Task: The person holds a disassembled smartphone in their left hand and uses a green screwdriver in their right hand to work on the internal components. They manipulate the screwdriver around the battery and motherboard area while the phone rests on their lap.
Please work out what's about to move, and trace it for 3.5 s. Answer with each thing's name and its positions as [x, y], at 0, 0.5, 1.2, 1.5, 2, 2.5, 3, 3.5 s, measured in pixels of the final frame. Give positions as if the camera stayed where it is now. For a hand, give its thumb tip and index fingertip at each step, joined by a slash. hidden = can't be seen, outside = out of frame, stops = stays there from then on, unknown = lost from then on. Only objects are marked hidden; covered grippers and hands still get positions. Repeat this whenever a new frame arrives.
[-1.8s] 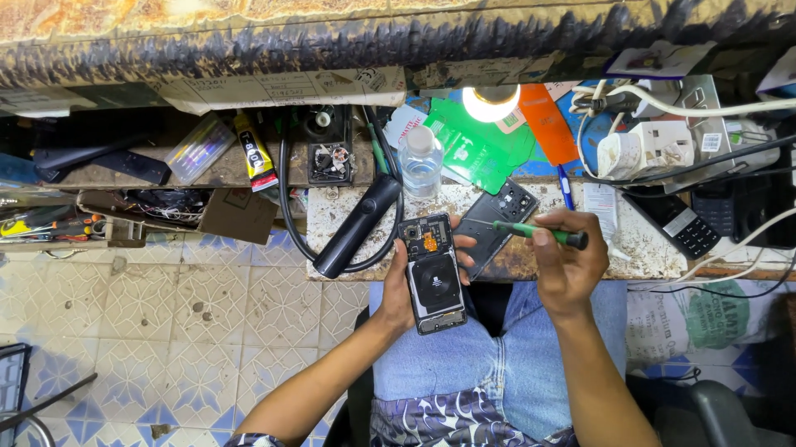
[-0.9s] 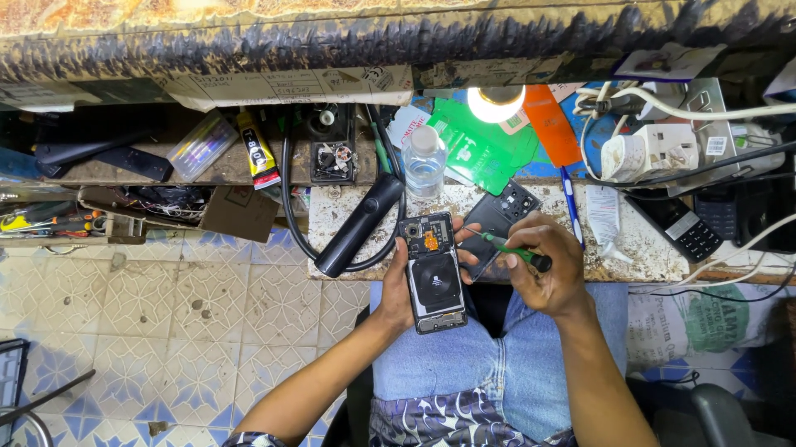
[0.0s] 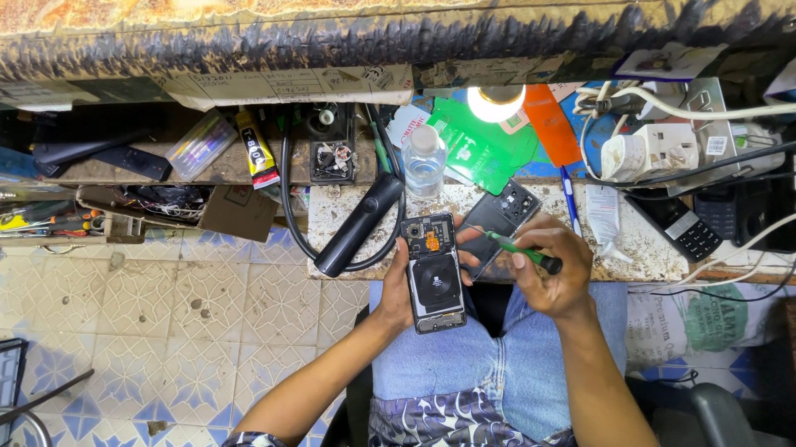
disassembled black smartphone: [434, 273] [435, 274] [434, 283] [432, 292] [437, 290] stops
green screwdriver: [516, 248] [510, 249] [506, 248] [515, 235] [527, 224] [542, 215] stops
left hand: [400, 239]/[461, 221] [394, 236]/[472, 232] [410, 260]/[461, 224] [413, 262]/[459, 230] [420, 256]/[474, 274] [430, 261]/[477, 277] stops
right hand: [517, 251]/[514, 243] [510, 250]/[507, 242] [508, 257]/[519, 241] [523, 235]/[536, 235] [525, 227]/[539, 212] [548, 222]/[551, 207] [547, 215]/[558, 208] [542, 218]/[554, 221]

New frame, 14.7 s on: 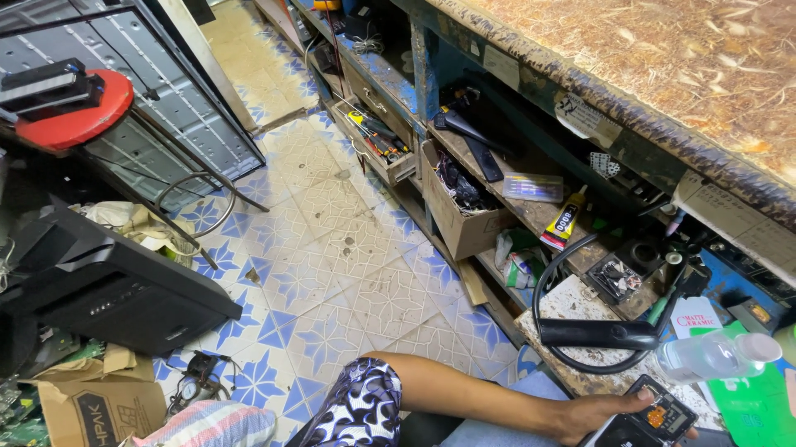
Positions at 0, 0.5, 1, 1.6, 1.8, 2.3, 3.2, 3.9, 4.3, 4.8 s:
disassembled black smartphone: [641, 422] [637, 443] [645, 443] [657, 437] [655, 437] [661, 441] stops
left hand: [653, 389]/[688, 424] [651, 395]/[699, 441] [656, 393]/[705, 440] [662, 388]/[710, 434] [660, 389]/[708, 434] [678, 401]/[719, 439] [686, 405]/outside [685, 406]/outside [666, 378]/[725, 421] [672, 385]/[723, 422]

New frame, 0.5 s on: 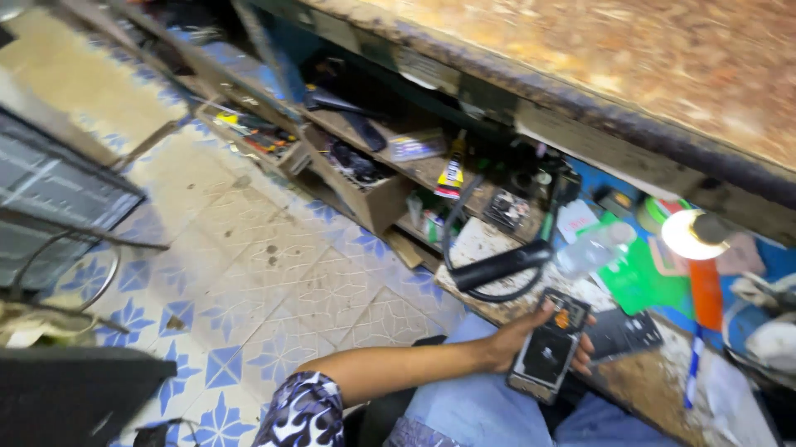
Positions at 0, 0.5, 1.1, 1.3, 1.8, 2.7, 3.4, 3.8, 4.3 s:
disassembled black smartphone: [549, 345] [555, 343] [562, 334] stops
green screwdriver: hidden outside [663, 387] [660, 384] [645, 383] [640, 384] [641, 383] [649, 386] [613, 346]
left hand: [550, 300]/[593, 325] [553, 298]/[598, 320] [557, 292]/[601, 314] [555, 293]/[599, 315] [569, 299]/[607, 316] [575, 300]/[614, 321] [575, 301]/[612, 322] [557, 283]/[608, 301] [562, 287]/[606, 302]

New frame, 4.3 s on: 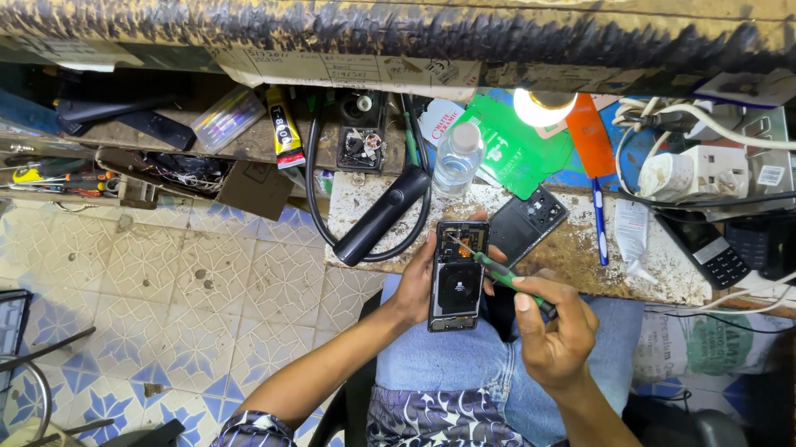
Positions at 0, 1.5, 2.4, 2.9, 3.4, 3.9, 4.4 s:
disassembled black smartphone: [458, 276] [458, 284] [464, 290] stops
green screwdriver: [500, 273] [509, 278] [515, 269] [519, 272] stops
left hand: [432, 231]/[487, 215] [438, 245]/[486, 220] [448, 244]/[496, 226] [447, 245]/[496, 227] [452, 248]/[501, 231] stops
right hand: [524, 298]/[520, 284] [523, 300]/[530, 277] [524, 283]/[547, 281] [529, 291]/[547, 274] [529, 287]/[548, 279] [536, 283]/[562, 280] [528, 284]/[546, 271]

